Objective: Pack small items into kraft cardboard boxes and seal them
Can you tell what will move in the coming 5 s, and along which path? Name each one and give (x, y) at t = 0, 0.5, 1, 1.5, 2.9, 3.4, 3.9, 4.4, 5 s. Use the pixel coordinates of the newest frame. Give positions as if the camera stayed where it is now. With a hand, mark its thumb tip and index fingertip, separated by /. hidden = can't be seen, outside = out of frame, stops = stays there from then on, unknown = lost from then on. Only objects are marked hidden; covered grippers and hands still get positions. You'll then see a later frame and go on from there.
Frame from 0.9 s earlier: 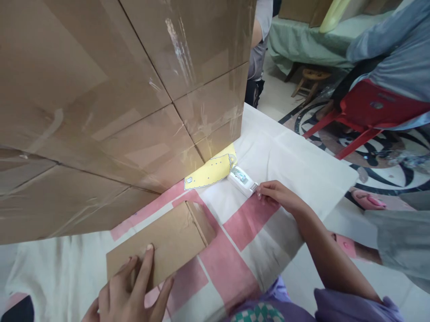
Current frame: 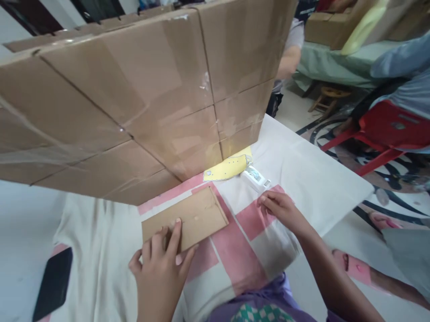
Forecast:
kraft cardboard box with red item: (184, 221) (177, 219) (169, 226) (178, 216) (185, 214) (185, 216) (187, 217) (179, 221) (193, 228)
piece of clear tape: (259, 203) (186, 244) (161, 247) (187, 215) (190, 210) (188, 210) (190, 217) stops
small white label sticker: (208, 174) (208, 174) (208, 174) (208, 174) (208, 174) (208, 174) (208, 174) (213, 175) (223, 195)
left hand: (187, 240)/(178, 221) (180, 251)/(177, 235) (152, 254)/(152, 256) (183, 214)/(186, 215) (189, 209)/(179, 202) (185, 209)/(175, 203) (182, 213)/(173, 205) (171, 218)/(163, 209) (189, 220)/(180, 206)
right hand: (259, 197)/(260, 207) (192, 245)/(191, 255) (199, 214)/(189, 200) (199, 208)/(190, 206) (201, 208)/(192, 207) (202, 213)/(192, 208) (223, 171)/(224, 169) (219, 174)/(220, 176) (226, 200)/(222, 202)

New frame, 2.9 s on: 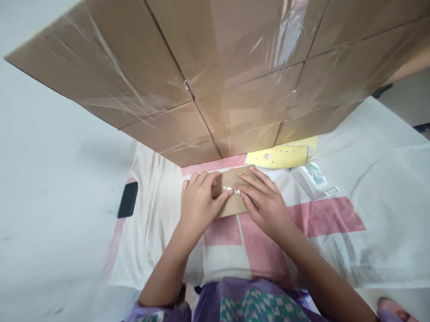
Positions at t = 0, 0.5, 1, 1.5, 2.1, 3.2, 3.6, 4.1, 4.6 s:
kraft cardboard box with red item: (225, 192) (225, 194) (226, 195) (217, 196) (229, 207) stops
small white label sticker: (267, 157) (267, 157) (267, 157) (264, 162) (275, 187) (278, 201) (280, 200) (274, 197) (277, 197)
left hand: (230, 190)/(222, 179) (226, 187)/(217, 178) (223, 190)/(215, 180) (211, 191)/(205, 179) (227, 199)/(221, 183) stops
right hand: (243, 193)/(234, 188) (244, 198)/(235, 190) (272, 160)/(274, 158) (269, 162)/(268, 165) (270, 193)/(265, 194) (269, 203)/(272, 211) (270, 203)/(280, 214) (271, 207)/(266, 220) (273, 208)/(266, 212)

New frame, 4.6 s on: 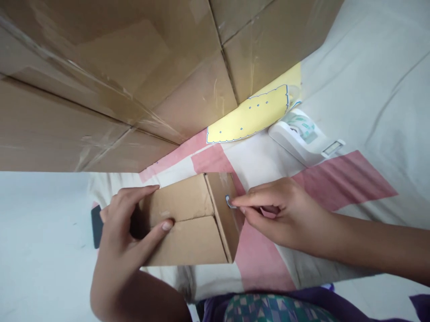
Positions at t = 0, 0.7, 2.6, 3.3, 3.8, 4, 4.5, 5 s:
kraft cardboard box with red item: (185, 221) (180, 217) (163, 237) (141, 255) (138, 257) (139, 254) (116, 288) hidden
small white label sticker: (229, 201) (224, 198) (215, 215) hidden hidden hidden hidden hidden
right hand: (241, 208)/(232, 217) (245, 225)/(224, 225) (230, 236)/(214, 229) (220, 258)/(198, 268) (211, 256)/(190, 234) (204, 253)/(176, 226) (193, 310)/(185, 262) unknown

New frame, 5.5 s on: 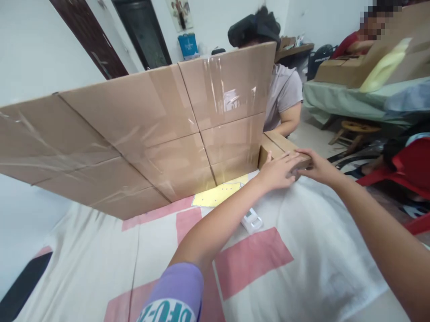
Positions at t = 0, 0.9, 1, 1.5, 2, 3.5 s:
kraft cardboard box with red item: (281, 154) (272, 150) (271, 151) (271, 152) (272, 152) hidden
left hand: (294, 175)/(305, 159) (168, 253)/(176, 237) (159, 266)/(167, 252) (160, 267)/(167, 252) (160, 267)/(167, 253) (70, 192)/(60, 190)
right hand: (294, 171)/(295, 152) (276, 154)/(275, 136) (276, 154)/(275, 137) (276, 154)/(272, 140) (274, 153)/(270, 141) (72, 205)/(81, 189)

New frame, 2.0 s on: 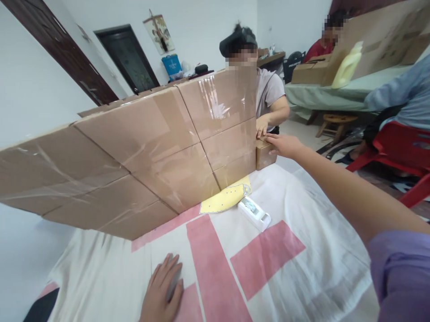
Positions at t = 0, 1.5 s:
left hand: (177, 282)/(183, 265) (72, 220)/(61, 220)
right hand: (268, 152)/(263, 141) (76, 234)/(84, 216)

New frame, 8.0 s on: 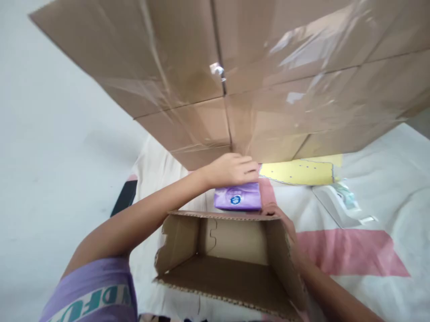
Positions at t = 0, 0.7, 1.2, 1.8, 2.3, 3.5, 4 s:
kraft cardboard box: (228, 259) (229, 238) (227, 250) (225, 247) (229, 255) (240, 268) (236, 260)
purple tissue pack: (238, 197) (238, 197) (238, 197) (238, 197) (238, 197) (222, 231) (219, 242)
small white label sticker: hidden (279, 171) (270, 171) (274, 171) (276, 167) hidden hidden
left hand: (254, 175)/(251, 182) (270, 175)/(269, 179) (260, 171)/(260, 171) (262, 166)/(261, 169) unknown
right hand: (275, 214)/(263, 222) (285, 209)/(274, 218) (284, 210)/(272, 219) (282, 210)/(273, 220) (263, 208)/(253, 184) (211, 219)/(214, 213) (221, 227)/(219, 237)

